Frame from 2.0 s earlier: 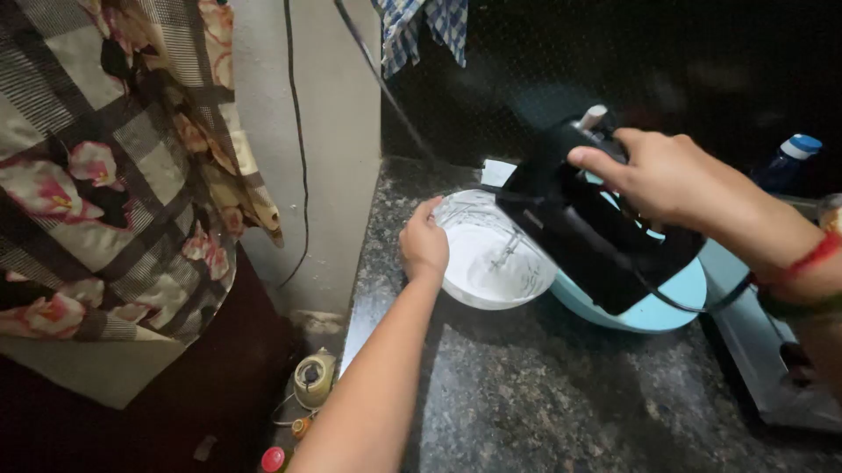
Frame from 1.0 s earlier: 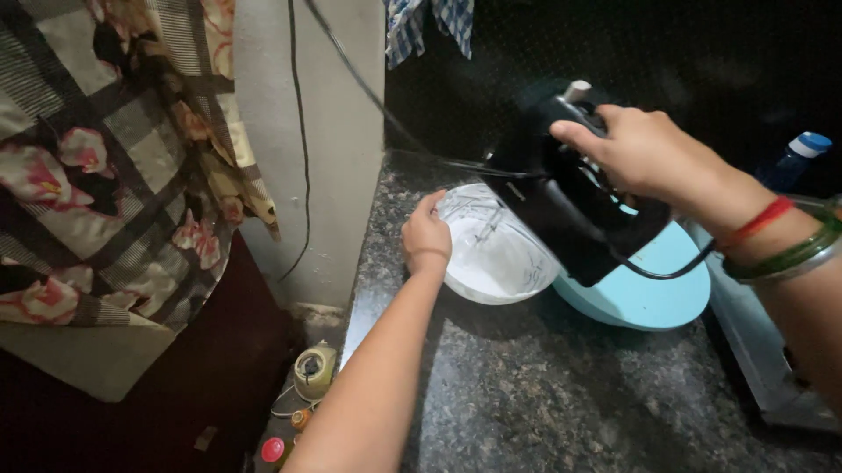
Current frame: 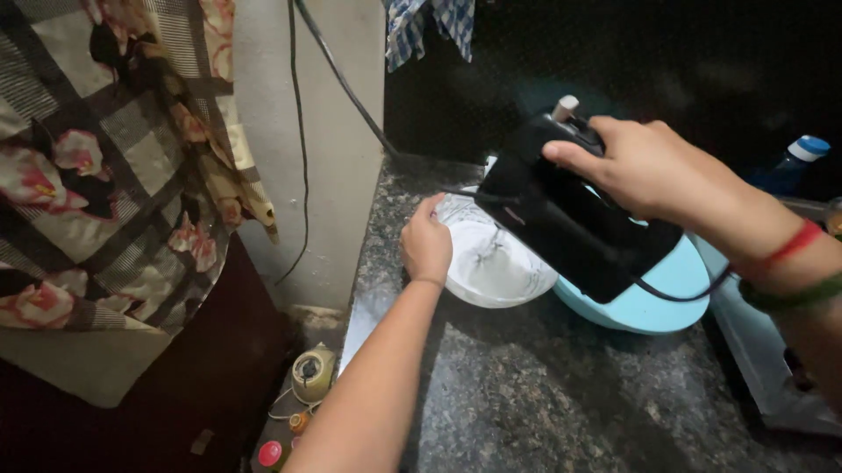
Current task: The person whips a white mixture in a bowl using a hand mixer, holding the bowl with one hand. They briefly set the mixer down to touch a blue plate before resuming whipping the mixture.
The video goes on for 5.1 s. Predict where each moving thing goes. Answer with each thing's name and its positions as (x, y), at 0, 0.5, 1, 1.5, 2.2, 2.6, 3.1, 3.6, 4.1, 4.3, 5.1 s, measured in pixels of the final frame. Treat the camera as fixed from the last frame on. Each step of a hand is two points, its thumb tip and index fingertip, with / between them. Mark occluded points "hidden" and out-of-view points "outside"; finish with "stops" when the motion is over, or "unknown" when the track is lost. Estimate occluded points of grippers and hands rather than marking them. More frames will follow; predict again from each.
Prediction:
black electric hand mixer: (575, 208) (595, 221) (609, 219) (599, 209) (602, 215) (582, 206) (569, 215) (565, 212) (563, 214) (589, 223) (574, 216)
right hand: (550, 150)/(590, 151) (577, 161)/(626, 172) (597, 154)/(636, 188) (589, 141)/(620, 170) (589, 151)/(621, 177) (571, 154)/(592, 151) (555, 159)/(595, 165) (548, 155)/(587, 154) (545, 163)/(585, 164) (563, 169)/(604, 155) (554, 154)/(575, 167)

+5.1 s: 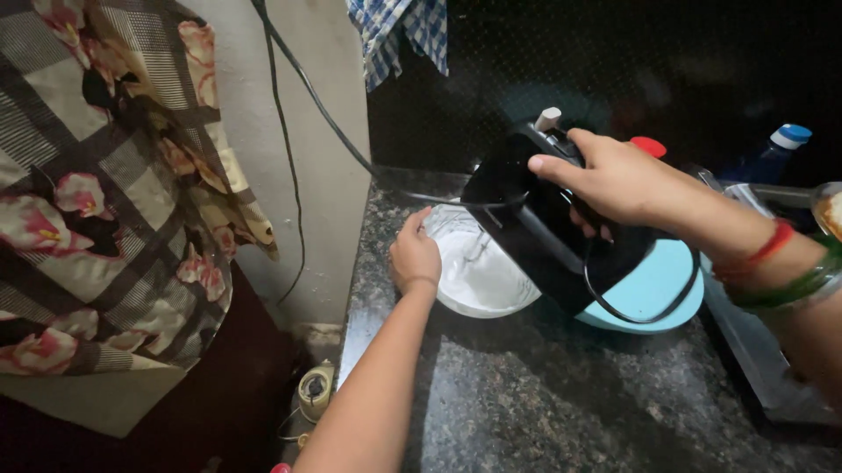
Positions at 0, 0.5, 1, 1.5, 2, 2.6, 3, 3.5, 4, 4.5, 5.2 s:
black electric hand mixer: (555, 221) (548, 216) (549, 213) (561, 220) (554, 225) (589, 243) (577, 240) (573, 242) (567, 240) (562, 239) (598, 245)
mixing bowl of white cream: (482, 261) (481, 260) (483, 258) (488, 267) (487, 271) (495, 281) stops
left hand: (421, 228)/(426, 210) (420, 225)/(426, 208) (422, 226)/(427, 207) (428, 220)/(433, 210) (418, 242)/(417, 233) (436, 226)/(435, 224) (436, 229)/(438, 221) (436, 229)/(439, 221) (436, 227)/(435, 226) (438, 227)/(438, 224) (438, 228)/(441, 222)
right hand: (530, 162)/(553, 173) (523, 160)/(548, 170) (523, 156)/(546, 164) (531, 162)/(554, 176) (523, 167)/(559, 198) (551, 196)/(597, 212) (553, 191)/(578, 209) (537, 197)/(579, 211) (536, 198)/(577, 211) (538, 195)/(580, 205) (559, 196)/(597, 209)

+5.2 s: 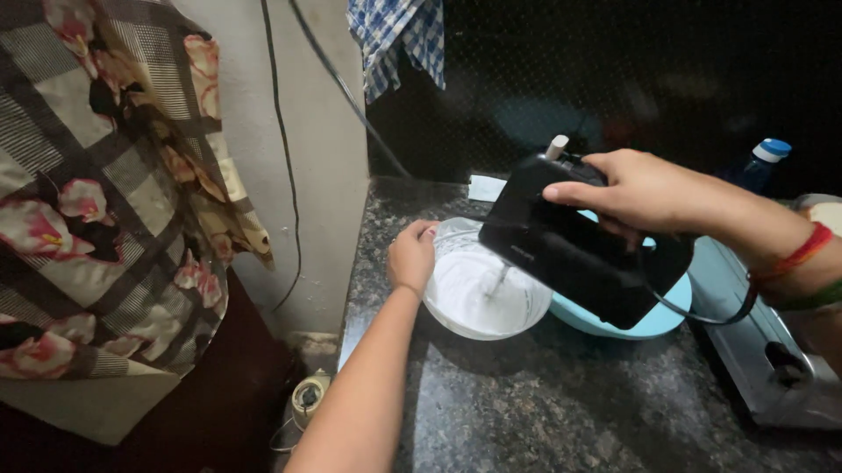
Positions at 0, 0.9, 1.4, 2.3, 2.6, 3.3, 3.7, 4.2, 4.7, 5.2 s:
black electric hand mixer: (581, 242) (556, 231) (557, 233) (572, 234) (579, 240) (563, 234) (569, 256) (574, 257) (579, 253) (562, 249)
left hand: (431, 229)/(434, 224) (428, 226)/(433, 216) (422, 241)/(421, 224) (422, 226)/(422, 228) (372, 212)/(409, 210) (418, 219)/(404, 222) (388, 208)/(437, 214) (434, 231)/(434, 232) (423, 232)/(424, 232) (422, 233)/(423, 237)
right hand: (544, 195)/(580, 208) (530, 183)/(560, 207) (536, 181)/(559, 207) (535, 181)/(571, 200) (549, 191)/(588, 220) (537, 182)/(573, 212) (535, 201)/(562, 220) (538, 207)/(569, 227) (537, 206)/(567, 217) (530, 198)/(552, 213)

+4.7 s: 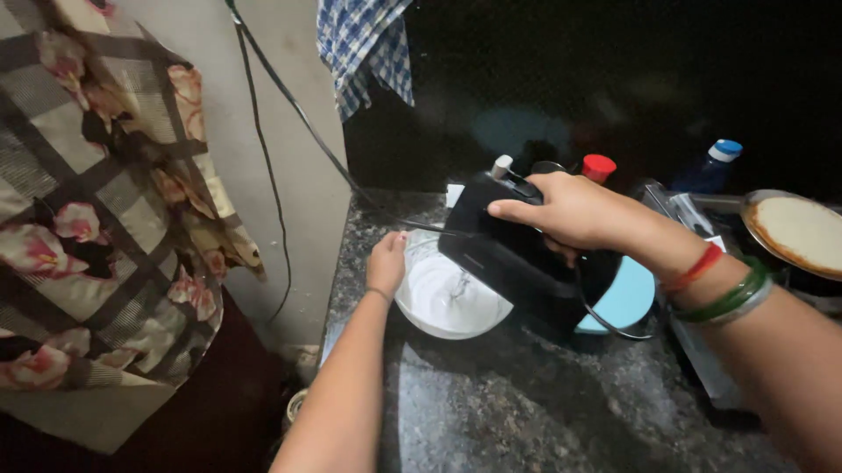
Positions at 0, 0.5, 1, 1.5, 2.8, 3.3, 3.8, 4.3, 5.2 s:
black electric hand mixer: (529, 251) (511, 247) (523, 250) (539, 240) (524, 251) (524, 248) (506, 246) (486, 238) (512, 244)
mixing bowl of white cream: (454, 282) (452, 285) (452, 287) (453, 289) (442, 287) (434, 288) (430, 289) (423, 290) (415, 281)
right hand: (488, 210)/(519, 218) (478, 202)/(504, 215) (488, 206)/(514, 217) (499, 202)/(530, 202) (483, 213)/(517, 223) (484, 206)/(517, 213) (465, 203)/(499, 213) (454, 194)/(492, 213) (471, 201)/(504, 210)

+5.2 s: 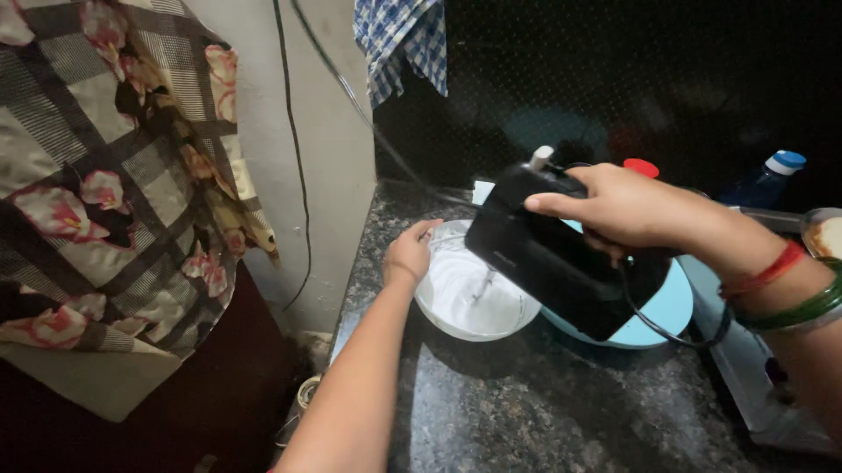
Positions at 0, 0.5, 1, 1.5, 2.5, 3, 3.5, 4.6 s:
black electric hand mixer: (563, 252) (545, 226) (556, 250) (558, 246) (552, 235) (519, 265) (507, 257) (467, 239)
left hand: (429, 232)/(436, 222) (429, 231)/(437, 221) (430, 231)/(437, 220) (404, 218)/(411, 219) (602, 176)/(514, 161) (562, 201)/(491, 159) (555, 189)/(533, 175) (515, 177)/(512, 167)
right hand: (524, 204)/(556, 217) (524, 171)/(542, 196) (519, 201)/(550, 215) (525, 192)/(561, 218) (561, 168)/(545, 190) (619, 164)/(596, 168) (558, 293)/(581, 264) (566, 295)/(590, 267)

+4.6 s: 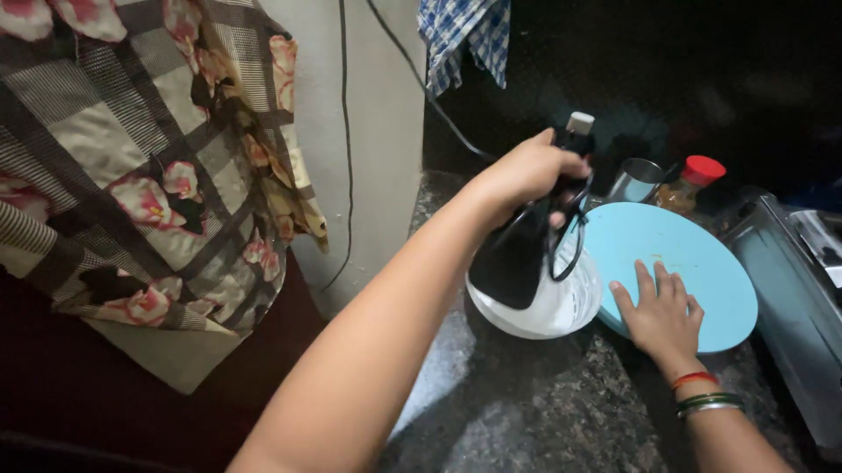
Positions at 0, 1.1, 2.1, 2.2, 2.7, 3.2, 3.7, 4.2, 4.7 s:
black electric hand mixer: (529, 230) (560, 264) (542, 234) (569, 244) (536, 225) (530, 242) (554, 268) (569, 280) (576, 254)
left hand: (587, 169)/(581, 159) (624, 222)/(588, 161) (603, 175)/(592, 160) (633, 192)/(615, 166) (587, 166)/(584, 157) (588, 188)/(583, 168) (607, 227)/(565, 165) (625, 235)/(580, 168) (638, 197)/(595, 153)

